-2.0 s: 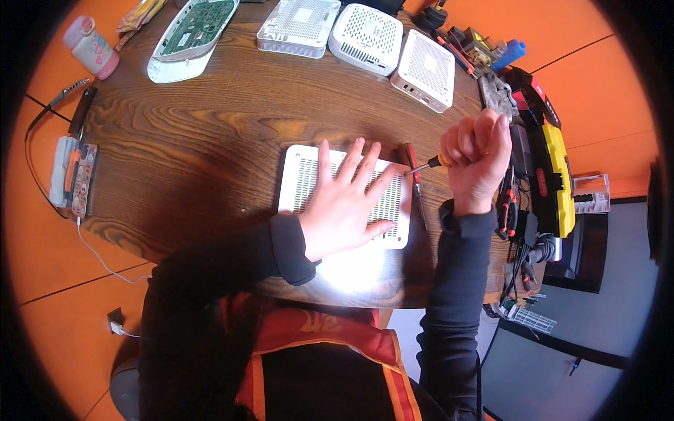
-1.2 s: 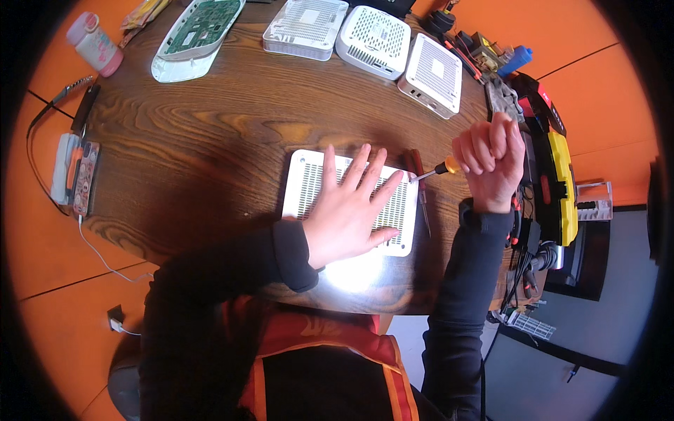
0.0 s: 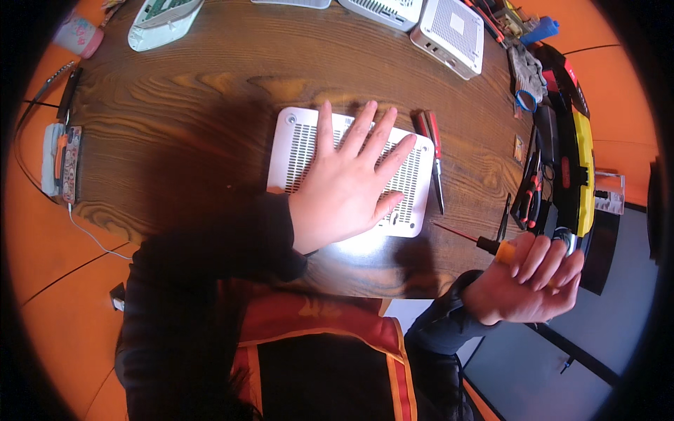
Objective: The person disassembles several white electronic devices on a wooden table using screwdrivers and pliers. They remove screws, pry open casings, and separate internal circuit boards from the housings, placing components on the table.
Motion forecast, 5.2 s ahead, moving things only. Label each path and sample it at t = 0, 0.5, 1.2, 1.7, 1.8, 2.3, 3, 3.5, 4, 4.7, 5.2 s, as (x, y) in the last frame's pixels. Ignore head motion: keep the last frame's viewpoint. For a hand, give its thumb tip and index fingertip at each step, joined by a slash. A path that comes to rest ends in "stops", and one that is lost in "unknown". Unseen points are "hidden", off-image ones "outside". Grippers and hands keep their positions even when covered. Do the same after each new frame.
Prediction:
yellow-handled screwdriver: (503, 250) (472, 254) (462, 250) (471, 235) (465, 236) (478, 242) (476, 232) (478, 236) (474, 239) (481, 242) (480, 240)
right hand: (583, 272)/(556, 282) (556, 275)/(529, 285) (564, 292)/(518, 280) (546, 254)/(541, 213) (539, 285)/(537, 217) (526, 274)/(575, 253) (510, 258)/(572, 231) (515, 249)/(579, 241) (494, 251)/(577, 242) (505, 258)/(572, 254) (502, 257)/(557, 248)

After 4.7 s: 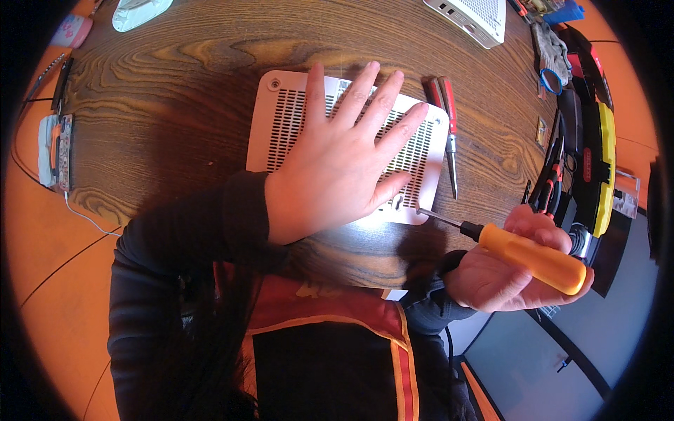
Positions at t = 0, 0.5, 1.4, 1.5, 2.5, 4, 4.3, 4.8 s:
yellow-handled screwdriver: (499, 241) (499, 239) (491, 236) (492, 234) (497, 230) (532, 250) (435, 227) (555, 144)
right hand: (527, 267)/(597, 269) (523, 265)/(584, 262) (511, 284)/(596, 258) (515, 287)/(595, 252) (515, 237)/(595, 206) (553, 257)/(593, 242) (411, 224)/(436, 202) (551, 133)/(551, 141)

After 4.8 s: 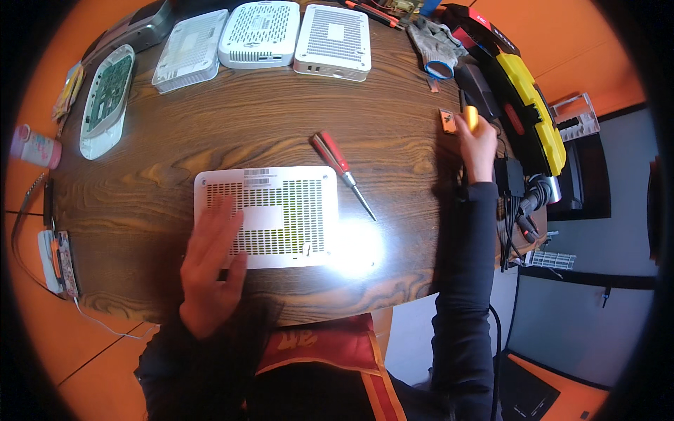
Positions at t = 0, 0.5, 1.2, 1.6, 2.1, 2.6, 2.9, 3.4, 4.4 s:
white vented router with barcode label: (264, 217) (312, 202) (285, 201) (268, 208) stops
yellow-handled screwdriver: (470, 122) (439, 115) (264, 127) (248, 135) (252, 129) (222, 139) (255, 135) (204, 142) (225, 121)
red-handled screwdriver: (344, 172) (362, 148) hidden hidden hidden hidden hidden hidden hidden
left hand: (247, 256)/(241, 214) (292, 266)/(295, 219) (291, 264)/(280, 200) (289, 262)/(280, 200) (290, 258)/(280, 197) (287, 255)/(280, 197) stops
right hand: (460, 115)/(467, 122) (442, 95)/(473, 57) (267, 107)/(302, 45) (254, 118)/(278, 55) (258, 78)/(265, 52) (234, 34)/(225, 81) (283, 40)/(268, 70) (203, 69)/(202, 83) (236, 24)/(226, 56)

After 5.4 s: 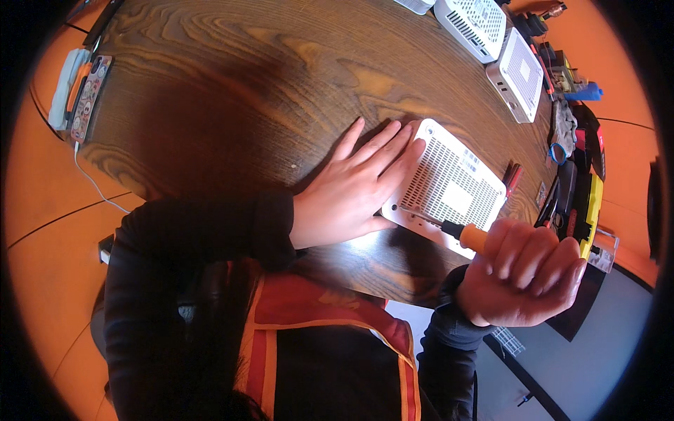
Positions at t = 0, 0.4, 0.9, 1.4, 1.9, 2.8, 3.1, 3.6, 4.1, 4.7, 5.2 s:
yellow-handled screwdriver: (474, 238) (464, 227) (451, 241) (445, 238) (457, 224) (467, 230) (472, 222) (468, 224) (471, 221) (470, 233) (466, 231)
left hand: (389, 227)/(417, 143) (393, 226)/(419, 142) (397, 224)/(421, 144) (395, 221)/(423, 141) (395, 225)/(423, 142) (401, 209)/(416, 196) (405, 211)/(413, 195) (387, 208)/(412, 166) (375, 203)/(403, 147) stops
right hand: (587, 264)/(536, 285) (575, 238)/(527, 252) (470, 263)/(556, 235) (482, 254)/(561, 210) (500, 267)/(568, 198) (469, 231)/(548, 172) (479, 219)/(558, 177) (484, 225)/(553, 187) (490, 225)/(568, 186) (491, 240)/(570, 198) (500, 245)/(566, 206)

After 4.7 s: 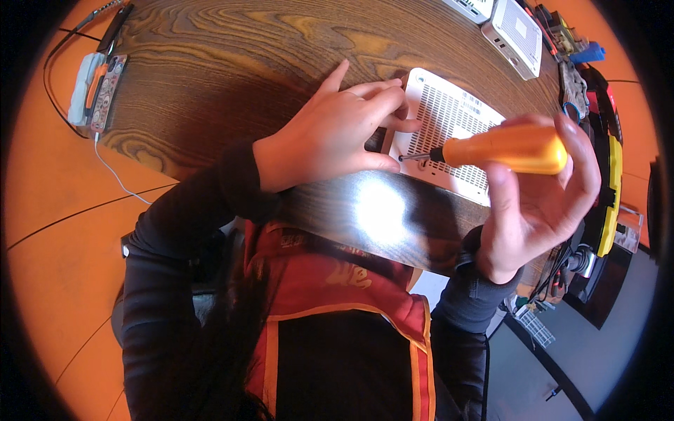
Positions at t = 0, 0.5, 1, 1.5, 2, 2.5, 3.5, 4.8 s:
white vented router with barcode label: (459, 136) (459, 136) (459, 136) (459, 136) (459, 136) (488, 92) (491, 73) outside
yellow-handled screwdriver: (473, 151) (469, 151) (473, 147) (486, 154) (546, 212) (528, 189) (517, 193) (380, 110)
left hand: (388, 163)/(405, 102) (387, 163)/(404, 103) (386, 165)/(406, 104) (387, 166)/(403, 108) (390, 125)/(384, 83) (424, 95)/(417, 15) (405, 60)/(411, 23) outside
right hand: (497, 154)/(570, 98) (510, 161)/(570, 109) (512, 163)/(572, 103) (527, 150)/(573, 99) (561, 170)/(566, 150) (534, 149)/(539, 145) (542, 166)/(549, 159) (395, 123)/(373, 111)

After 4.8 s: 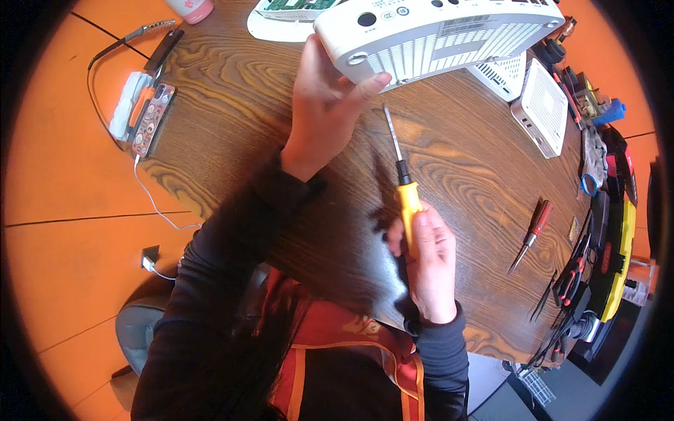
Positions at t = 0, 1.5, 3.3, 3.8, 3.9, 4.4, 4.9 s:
white vented router with barcode label: (442, 37) (461, 159) (462, 160) (462, 161) (462, 161) (463, 149) (456, 160)
yellow-handled screwdriver: (409, 197) (532, 267) (489, 229) (493, 215) (502, 215) (562, 226) (586, 260)
left hand: (387, 80)/(354, 32) (433, 154)/(440, 140) (439, 160)/(440, 141) (439, 161)/(440, 140) (440, 160)/(441, 139) (431, 154)/(435, 124) (393, 138)/(392, 125)
right hand: (420, 212)/(402, 196) (528, 301)/(605, 263) (539, 276)/(622, 266) (536, 235)/(592, 196) (543, 230)/(596, 198) (585, 245)/(602, 232) (596, 280)/(600, 286)

